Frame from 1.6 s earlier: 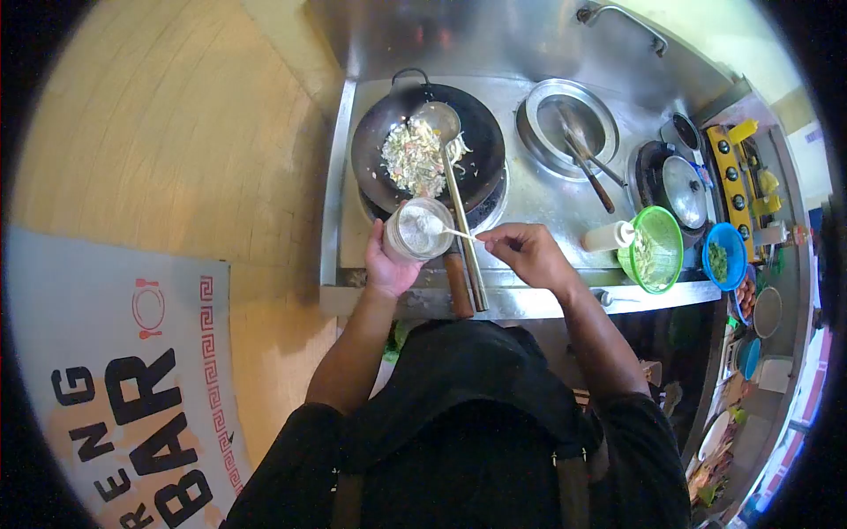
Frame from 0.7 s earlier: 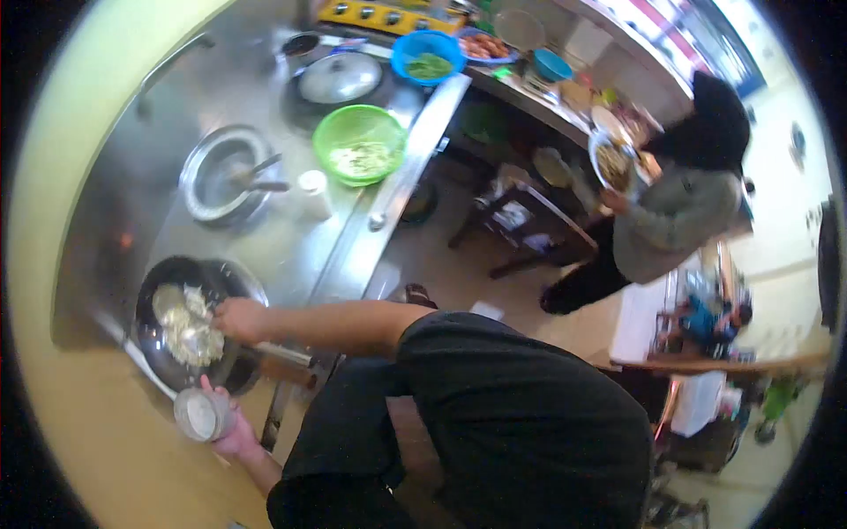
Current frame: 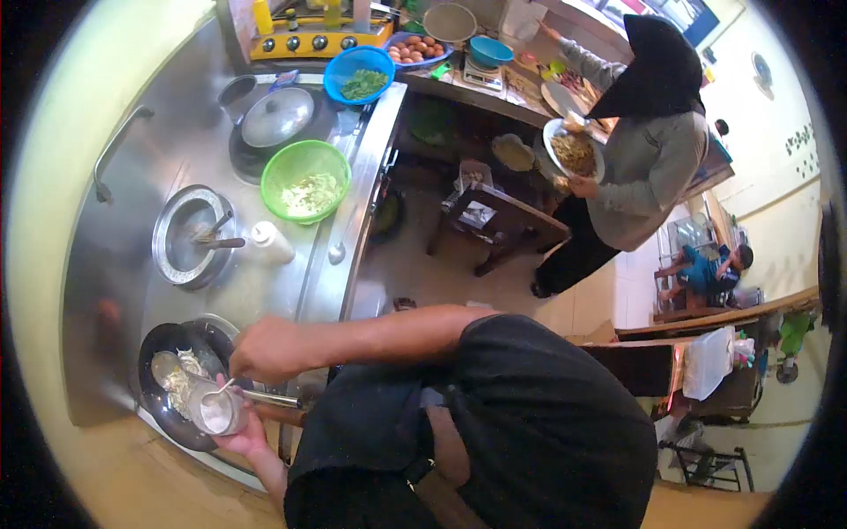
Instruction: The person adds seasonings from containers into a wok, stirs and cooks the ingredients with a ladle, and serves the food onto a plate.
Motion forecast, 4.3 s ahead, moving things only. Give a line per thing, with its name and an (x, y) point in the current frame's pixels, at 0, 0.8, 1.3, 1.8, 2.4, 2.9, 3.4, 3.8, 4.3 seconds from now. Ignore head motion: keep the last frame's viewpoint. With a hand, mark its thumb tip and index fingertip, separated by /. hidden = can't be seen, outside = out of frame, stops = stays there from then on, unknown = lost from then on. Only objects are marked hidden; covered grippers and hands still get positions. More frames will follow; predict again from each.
clear jar of white seasoning: (217, 407) (229, 434) (235, 462) (237, 467) (235, 464) (234, 462) (230, 463) stops
small cream spoon: (222, 387) (220, 416) (225, 447) (240, 450) (237, 447) (230, 442) (227, 450) stops
left hand: (206, 423)/(208, 383) (217, 461)/(210, 430) (223, 486)/(211, 461) (228, 491)/(215, 467) (226, 489)/(213, 464) (225, 487)/(212, 463) (219, 488)/(207, 463) (217, 487)/(207, 462) (214, 483)/(204, 457)
right hand: (252, 372)/(245, 369) (224, 403)/(218, 403) (218, 441)/(217, 439) (233, 441)/(232, 441) (232, 439)/(229, 440) (226, 435)/(224, 435) (220, 444)/(216, 442) (227, 445)/(225, 445) (225, 440)/(220, 440)

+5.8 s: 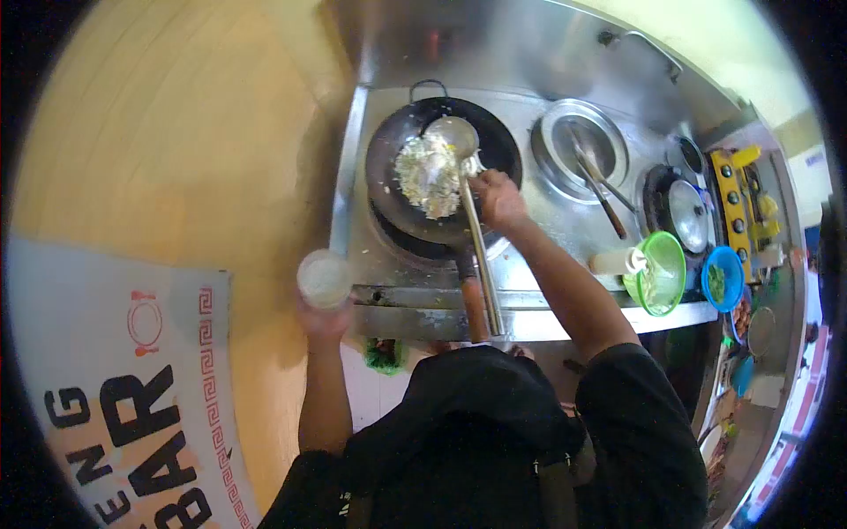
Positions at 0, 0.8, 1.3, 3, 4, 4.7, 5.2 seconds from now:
long metal ladle: (472, 216) (472, 216) (472, 216) (472, 216) (472, 216) (484, 217) (533, 234)
clear jar of white seasoning: (324, 280) (693, 333) (714, 373) (739, 419) hidden hidden hidden
small cream spoon: (462, 173) (727, 406) (729, 403) (729, 403) hidden hidden hidden
left hand: (292, 283)/(315, 258) (704, 319)/(698, 319) (724, 357)/(717, 366) (746, 408)/(739, 412) (532, 405)/(519, 401) (481, 288)/(485, 292) (493, 297)/(490, 302)
right hand: (480, 195)/(469, 177) (709, 415)/(712, 410) (716, 416)/(721, 412) (742, 424)/(750, 419) (670, 319)/(663, 307) (540, 275)/(530, 237) (614, 288)/(592, 257)

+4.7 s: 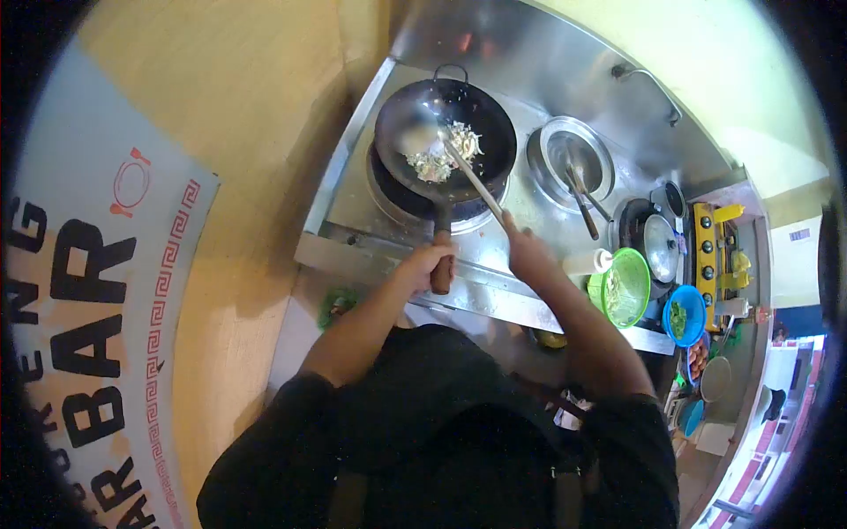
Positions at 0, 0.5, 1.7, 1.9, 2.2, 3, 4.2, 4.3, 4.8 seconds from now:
long metal ladle: (474, 180) (516, 196) (492, 201) (489, 222) (464, 201) (528, 203) (504, 191) (493, 197) (484, 194)
left hand: (456, 244)/(458, 251) (467, 250)/(463, 255) (469, 255)/(465, 259) (464, 247)/(459, 252) (448, 250)/(443, 254) (463, 246)/(460, 251) (445, 245)/(442, 249) (443, 244)/(441, 248) (438, 242)/(438, 250)
right hand: (514, 241)/(512, 205) (582, 258)/(566, 225) (521, 254)/(522, 229) (530, 283)/(523, 248) (493, 267)/(489, 231) (588, 260)/(571, 227) (514, 237)/(519, 208) (507, 242)/(510, 219) (491, 242)/(489, 229)

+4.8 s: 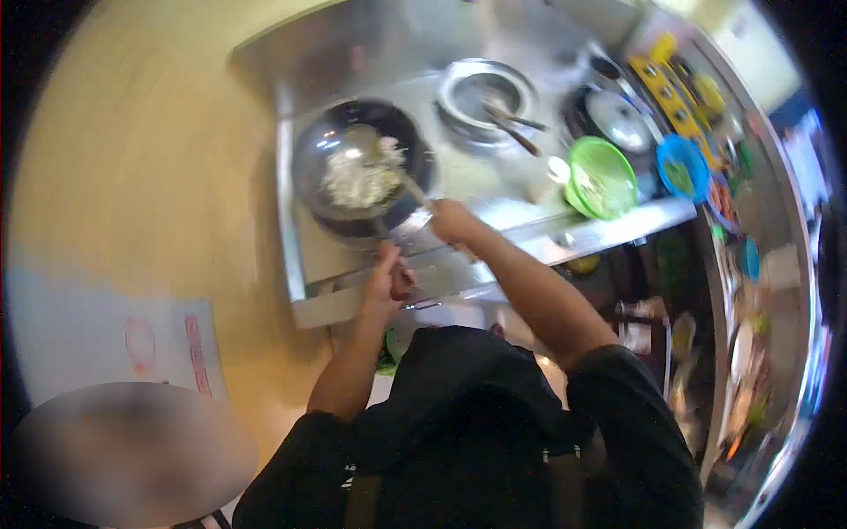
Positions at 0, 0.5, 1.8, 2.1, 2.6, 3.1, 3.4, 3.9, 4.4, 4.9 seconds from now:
long metal ladle: (408, 183) hidden hidden (388, 210) stops
square tub of orange paste: hidden outside outside (589, 461) (567, 261) (518, 191) (494, 179) (359, 201) (318, 284) (343, 253)
small pink spoon: hidden hidden outside (586, 474) (584, 278) (535, 204) (513, 192) (429, 140) (400, 156) (356, 227)
left hand: (389, 249)/(395, 256) (428, 340)/(418, 331) outside (567, 472)/(609, 435) (553, 285)/(557, 221) (519, 216)/(489, 167) (501, 204)/(460, 160) (374, 216)/(339, 194) (325, 303)/(304, 282) (346, 278)/(327, 248)
right hand: (433, 221)/(427, 211) (512, 438)/(518, 428) outside (587, 484)/(591, 483) (599, 285)/(604, 282) (548, 201)/(550, 200) (528, 187)/(529, 190) (457, 133)/(464, 134) (405, 147)/(409, 140) (369, 211)/(371, 211)

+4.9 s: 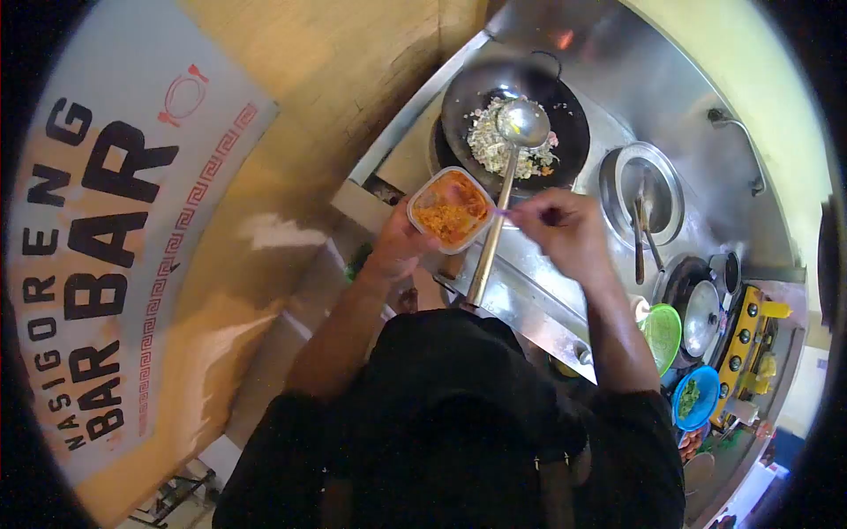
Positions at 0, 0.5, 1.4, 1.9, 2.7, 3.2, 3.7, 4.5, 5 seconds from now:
square tub of orange paste: (451, 209) (487, 217) (512, 201) (515, 199) (533, 197) (434, 202) (314, 360) (261, 481) hidden
small pink spoon: (492, 210) (511, 227) (521, 237) (549, 213) (542, 218) (564, 160) (370, 236) hidden hidden
left hand: (435, 234)/(439, 186) (480, 249)/(465, 196) (511, 230)/(495, 190) (509, 222)/(491, 184) (532, 223)/(514, 173) (436, 226)/(420, 190) (318, 380)/(311, 363) (257, 486)/(256, 482) (277, 466)/(276, 465)
right hand: (518, 212)/(519, 213) (528, 226)/(531, 227) (533, 241)/(535, 239) (573, 218)/(574, 221) (564, 219)/(565, 222) (582, 170)/(578, 166) (395, 238)/(398, 233) (279, 433)/(261, 425) (372, 344)/(377, 314)

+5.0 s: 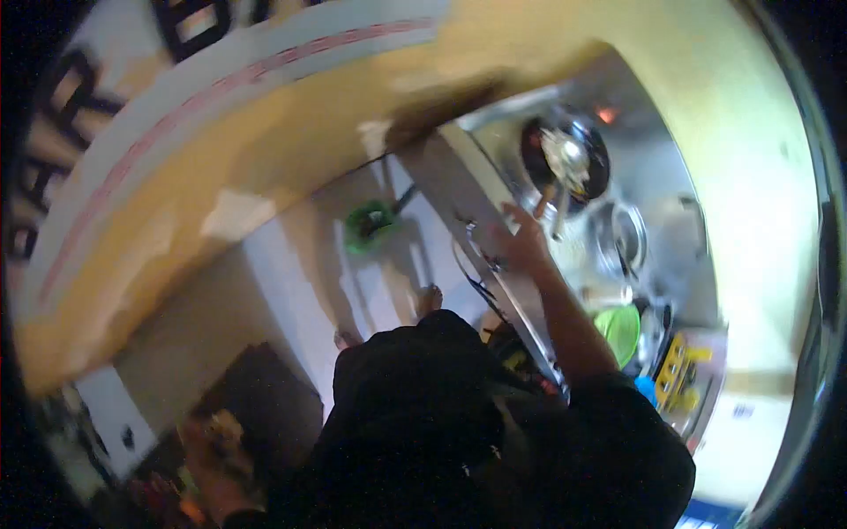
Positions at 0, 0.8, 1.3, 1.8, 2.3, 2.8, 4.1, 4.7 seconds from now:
long metal ladle: (565, 193) (634, 213) (593, 182) (578, 191) (559, 157) (563, 146) (560, 138) (568, 136)
metal tablespoon: (585, 322) (585, 322) (580, 327) (575, 331) (609, 200) (602, 161) (596, 157) (598, 177)
left hand: (205, 410)/(201, 409) (450, 262)/(440, 263) (562, 214)/(559, 231) (583, 201)/(577, 201) (553, 164)/(549, 160) (554, 156)/(549, 151) (542, 141)/(544, 132) (548, 139)/(549, 130)
right hand: (497, 227)/(509, 204) (655, 257)/(651, 235) (591, 215)/(589, 207) (585, 334)/(587, 332) (614, 221)/(616, 211) (604, 171)/(603, 162) (599, 172)/(594, 168) (605, 187)/(602, 179)

